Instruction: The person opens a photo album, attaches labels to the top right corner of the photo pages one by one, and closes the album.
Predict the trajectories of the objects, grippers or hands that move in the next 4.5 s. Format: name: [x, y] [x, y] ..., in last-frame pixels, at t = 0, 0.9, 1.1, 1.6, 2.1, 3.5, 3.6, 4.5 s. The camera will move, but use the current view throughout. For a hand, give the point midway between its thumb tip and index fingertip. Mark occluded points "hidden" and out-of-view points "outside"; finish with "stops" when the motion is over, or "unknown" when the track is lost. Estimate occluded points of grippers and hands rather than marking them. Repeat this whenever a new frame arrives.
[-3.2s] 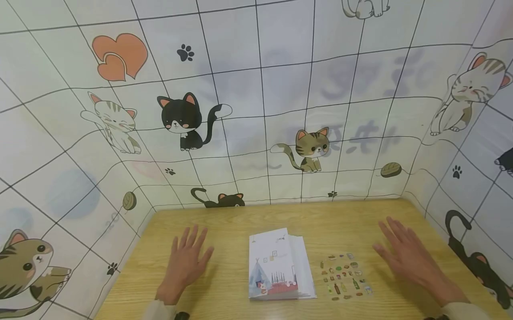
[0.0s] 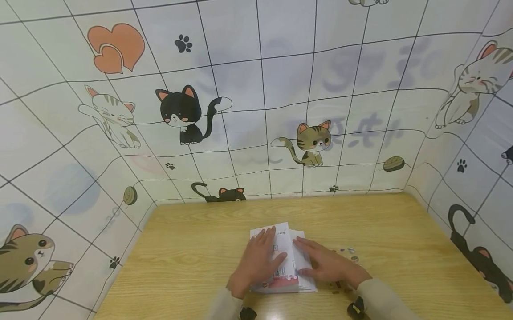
white photo album: [282, 260] [283, 259] [282, 259] [282, 259] [281, 258] [276, 259] [274, 259] [261, 259]
left hand: [283, 240] [295, 245] [293, 243] [288, 240] [282, 237] [244, 230] [238, 230] [211, 233]

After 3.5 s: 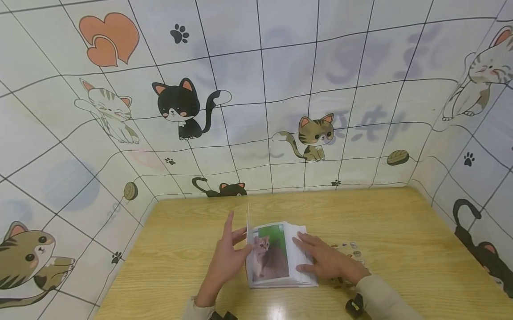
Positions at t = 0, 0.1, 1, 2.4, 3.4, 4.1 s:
white photo album: [277, 255] [275, 255] [262, 254] stops
left hand: [245, 227] [239, 226] [212, 229] [207, 243] [208, 245] [222, 244]

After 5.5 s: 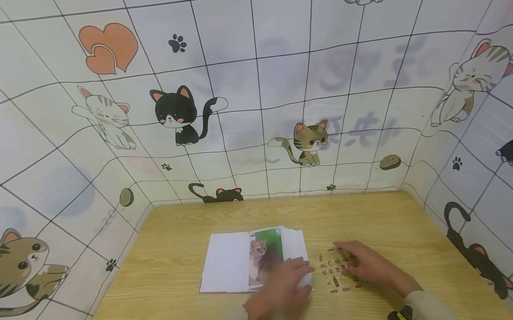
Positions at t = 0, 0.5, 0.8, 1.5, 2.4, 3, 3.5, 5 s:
clear sticker sheet: [340, 270] [340, 270] [341, 270] [341, 269] [341, 269] [339, 268] [334, 269] [325, 279]
left hand: [315, 279] [339, 303] [339, 304] [337, 302] [327, 272] [317, 250] stops
right hand: [340, 257] [341, 258] [339, 258] [337, 246] [343, 245] [342, 241] [337, 243] [318, 252]

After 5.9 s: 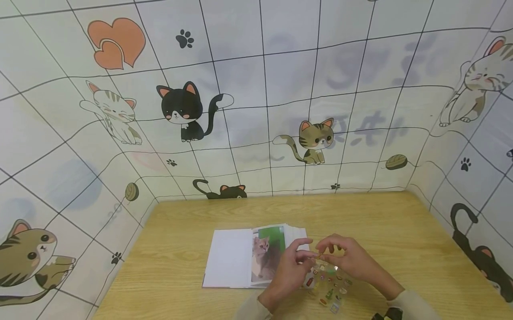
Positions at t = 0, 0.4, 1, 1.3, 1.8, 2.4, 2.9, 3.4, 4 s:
clear sticker sheet: [329, 283] [329, 283] [330, 280] [330, 279] [326, 279] [336, 277] [343, 278] [344, 276] [335, 264]
small sticker label: hidden hidden hidden [318, 254] [318, 253] [325, 248] [328, 249] [328, 246] [324, 243]
left hand: [318, 250] [317, 249] [318, 250] [318, 250] [316, 250] [319, 253] [323, 256] [327, 257] [313, 254]
right hand: [321, 255] [322, 254] [323, 254] [323, 254] [324, 255] [330, 250] [333, 248] [333, 243] [329, 240]

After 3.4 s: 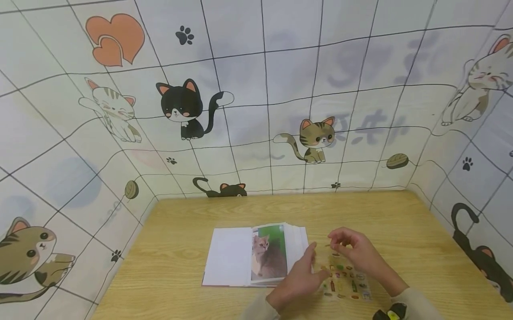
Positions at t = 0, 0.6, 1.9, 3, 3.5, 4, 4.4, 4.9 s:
clear sticker sheet: [345, 278] [348, 261] stops
small sticker label: [328, 245] [324, 242] [307, 238] [287, 231] [282, 230] stops
left hand: [327, 256] [313, 254] [290, 253] stops
right hand: [333, 243] [329, 239] [312, 235] [294, 228] [287, 225] stops

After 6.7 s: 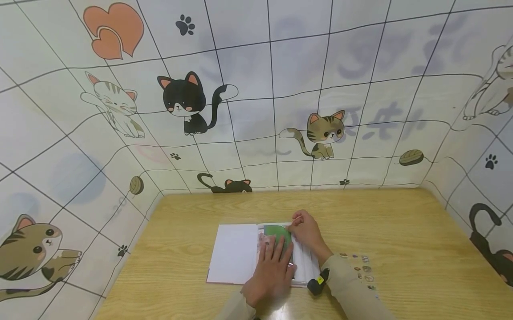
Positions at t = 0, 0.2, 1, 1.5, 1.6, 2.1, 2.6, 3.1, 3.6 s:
right hand: [294, 224] [295, 224] [297, 225] [298, 225] [298, 225] [309, 229] [330, 239] [345, 252] [346, 256]

